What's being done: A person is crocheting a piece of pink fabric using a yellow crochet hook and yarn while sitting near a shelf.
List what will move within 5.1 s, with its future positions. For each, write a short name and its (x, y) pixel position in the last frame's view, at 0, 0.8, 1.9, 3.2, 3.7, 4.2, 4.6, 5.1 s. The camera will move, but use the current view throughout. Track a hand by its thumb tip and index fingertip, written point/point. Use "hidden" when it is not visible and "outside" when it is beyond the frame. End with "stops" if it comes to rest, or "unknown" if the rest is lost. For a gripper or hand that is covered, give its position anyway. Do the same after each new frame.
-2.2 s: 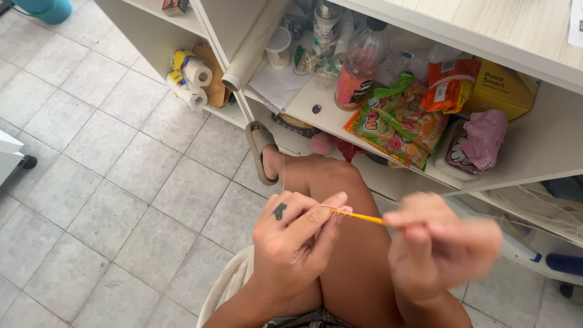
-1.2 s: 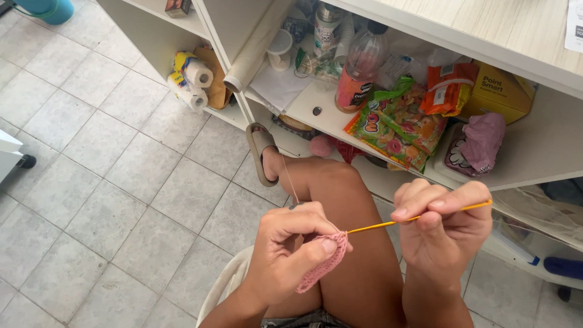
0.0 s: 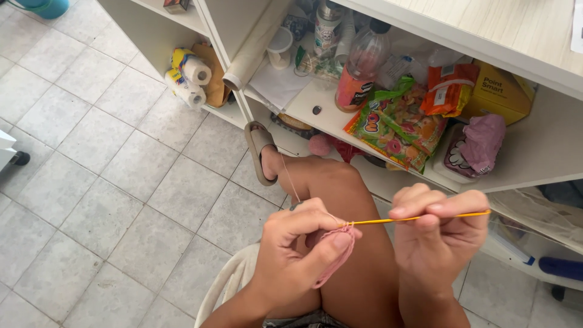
yellow crochet hook: (417, 218) (398, 228) (398, 235) (398, 210) (386, 235) (357, 261) (389, 227) (399, 213)
pink crocheted fabric piece: (335, 255) (329, 226) (329, 231) (317, 234) (311, 237) (316, 224) (331, 238) (316, 253)
left hand: (349, 233)/(355, 237) (339, 211)/(340, 209) (336, 218)/(345, 207) (332, 218)/(338, 218) (326, 215)/(341, 203) (324, 203)/(326, 200) (336, 228)/(344, 226) (326, 244)/(336, 252)
right hand: (427, 221)/(436, 214) (416, 229)/(429, 231) (417, 241)/(429, 240) (412, 205)/(419, 207) (393, 250)/(403, 242) (360, 281)/(373, 285) (401, 238)/(413, 230) (415, 202)/(419, 202)

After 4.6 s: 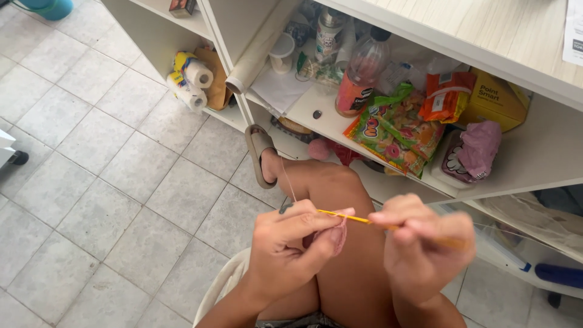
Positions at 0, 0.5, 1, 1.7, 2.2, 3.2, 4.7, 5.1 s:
yellow crochet hook: (390, 226) (400, 213) (384, 203) (382, 204) (423, 222) (410, 256) (392, 209) (419, 207)
pink crocheted fabric piece: (333, 236) (319, 250) (331, 222) (324, 230) (324, 219) (326, 214) (330, 214) (332, 222)
left hand: (339, 226)/(346, 225) (329, 242)/(339, 250) (347, 227)/(346, 220) (340, 213)/(341, 210) (345, 215)/(344, 213) (346, 210)/(346, 206) (346, 210)/(351, 200) (343, 216)/(349, 214)
right hand: (402, 237)/(413, 229) (416, 203)/(419, 202) (397, 196)/(402, 199) (390, 198)/(401, 196) (423, 220)/(448, 220) (402, 255)/(428, 262) (399, 214)/(416, 210) (426, 203)/(441, 203)

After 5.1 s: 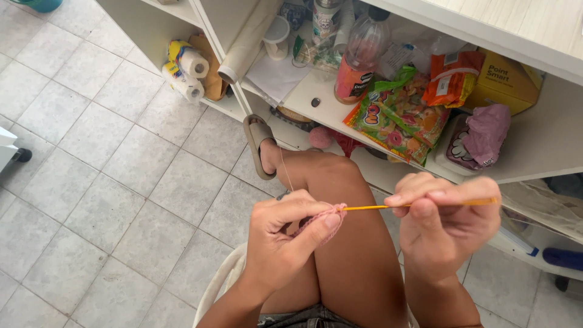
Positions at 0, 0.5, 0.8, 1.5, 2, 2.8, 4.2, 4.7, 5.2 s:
yellow crochet hook: (417, 205) (398, 198) (389, 245) (405, 215) (377, 199) (385, 224) (415, 220) (349, 226) (396, 196)
pink crocheted fabric piece: (324, 221) (322, 215) (317, 218) (320, 254) (316, 226) (312, 213) (317, 216) (310, 214) (313, 218)
left hand: (336, 215)/(342, 213) (339, 212)/(341, 202) (333, 202)/(331, 199) (333, 251)/(340, 250) (335, 220)/(341, 215) (327, 202)/(327, 194) (332, 210)/(338, 200) (326, 207)/(331, 199) (333, 211)/(339, 205)
right hand: (425, 200)/(441, 200) (406, 194)/(421, 195) (378, 259)/(395, 253) (421, 212)/(426, 203) (390, 191)/(399, 193) (393, 230)/(412, 224) (412, 224)/(430, 217) (351, 240)/(365, 239) (412, 190)/(418, 190)

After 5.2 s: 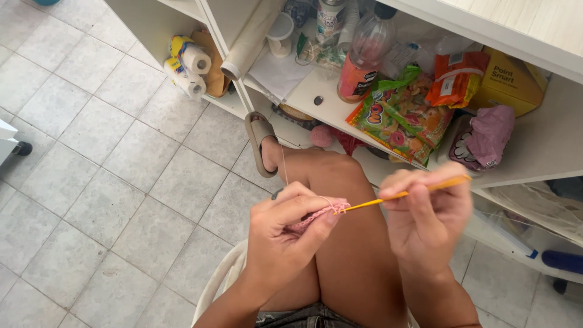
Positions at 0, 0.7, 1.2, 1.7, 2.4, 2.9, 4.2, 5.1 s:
yellow crochet hook: (401, 194) (374, 214) (389, 192) (370, 185) (394, 202) stops
pink crocheted fabric piece: (317, 216) (315, 219) (306, 225) (300, 214) stops
left hand: (337, 209)/(343, 203) (336, 212)/(344, 199) (320, 222)/(326, 222) (319, 203)/(325, 204) (318, 204)/(324, 203) (315, 204)/(324, 203) (316, 201)/(324, 200) (319, 201)/(325, 199)
right hand: (418, 189)/(423, 188) (378, 216)/(390, 213) (403, 188)/(406, 185) (385, 177)/(390, 181) (404, 198)/(415, 198) (404, 200)/(414, 199) (400, 204)/(412, 204) (405, 201)/(417, 201)

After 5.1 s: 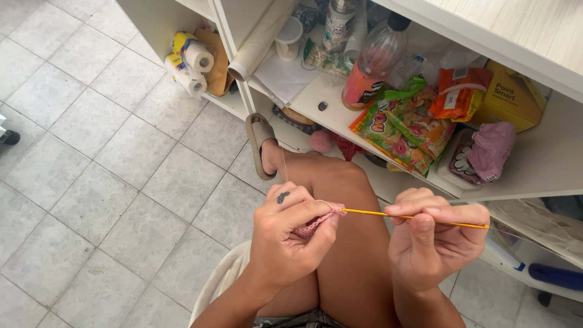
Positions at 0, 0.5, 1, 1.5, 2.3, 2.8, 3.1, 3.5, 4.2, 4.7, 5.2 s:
yellow crochet hook: (413, 218) (379, 199) (396, 206) (402, 215) (401, 225) (399, 228) (389, 224) (390, 223) (395, 217) (378, 203) (366, 243)
pink crocheted fabric piece: (315, 223) (317, 224) (316, 219) (316, 221) (313, 223) (311, 224) (311, 224) (323, 215) (313, 236) (305, 234) (319, 217)
left hand: (335, 211)/(342, 210) (335, 215)/(344, 213) (337, 209)/(343, 206) (334, 211)/(340, 208) (332, 211)/(342, 206) (333, 211)/(341, 208) (332, 211)/(341, 204) (335, 209)/(341, 196) (339, 238)/(345, 234) (332, 232)/(337, 235) (334, 207)/(338, 205)
right hand: (424, 216)/(436, 216) (392, 185)/(397, 193) (410, 198)/(414, 202) (416, 213)/(423, 216) (414, 225)/(424, 226) (410, 230)/(420, 228) (403, 223)/(413, 223) (405, 230)/(416, 228) (409, 215)/(413, 213) (393, 191)/(397, 193) (359, 242)/(375, 243)

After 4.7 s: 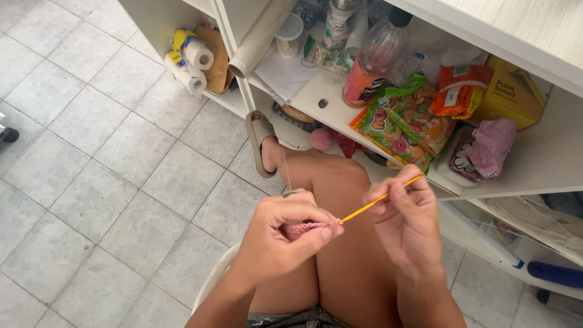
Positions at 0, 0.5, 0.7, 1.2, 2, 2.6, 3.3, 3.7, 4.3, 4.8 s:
yellow crochet hook: (381, 199) (369, 237) (373, 204) (401, 197) (370, 216) (387, 192) (395, 200) (390, 195) (365, 219) (397, 197)
pink crocheted fabric piece: (308, 229) (322, 211) (321, 212) (317, 213) (321, 212) (326, 208) (323, 221) (318, 226) (327, 210) (317, 229)
left hand: (335, 227)/(341, 229) (337, 202)/(341, 200) (340, 209)/(346, 203) (339, 209)/(344, 204) (342, 207)/(349, 195) (339, 201)/(347, 193) (337, 217)/(346, 215) (334, 221)/(339, 226) (338, 202)/(347, 190) (331, 227)/(335, 231)
right hand: (396, 186)/(400, 188) (362, 237)/(378, 237) (381, 206)/(385, 208) (410, 191)/(417, 191) (381, 220)/(381, 218) (399, 189)/(407, 192) (409, 199)/(412, 195) (404, 186)/(408, 187) (368, 227)/(380, 227) (413, 192)/(415, 191)

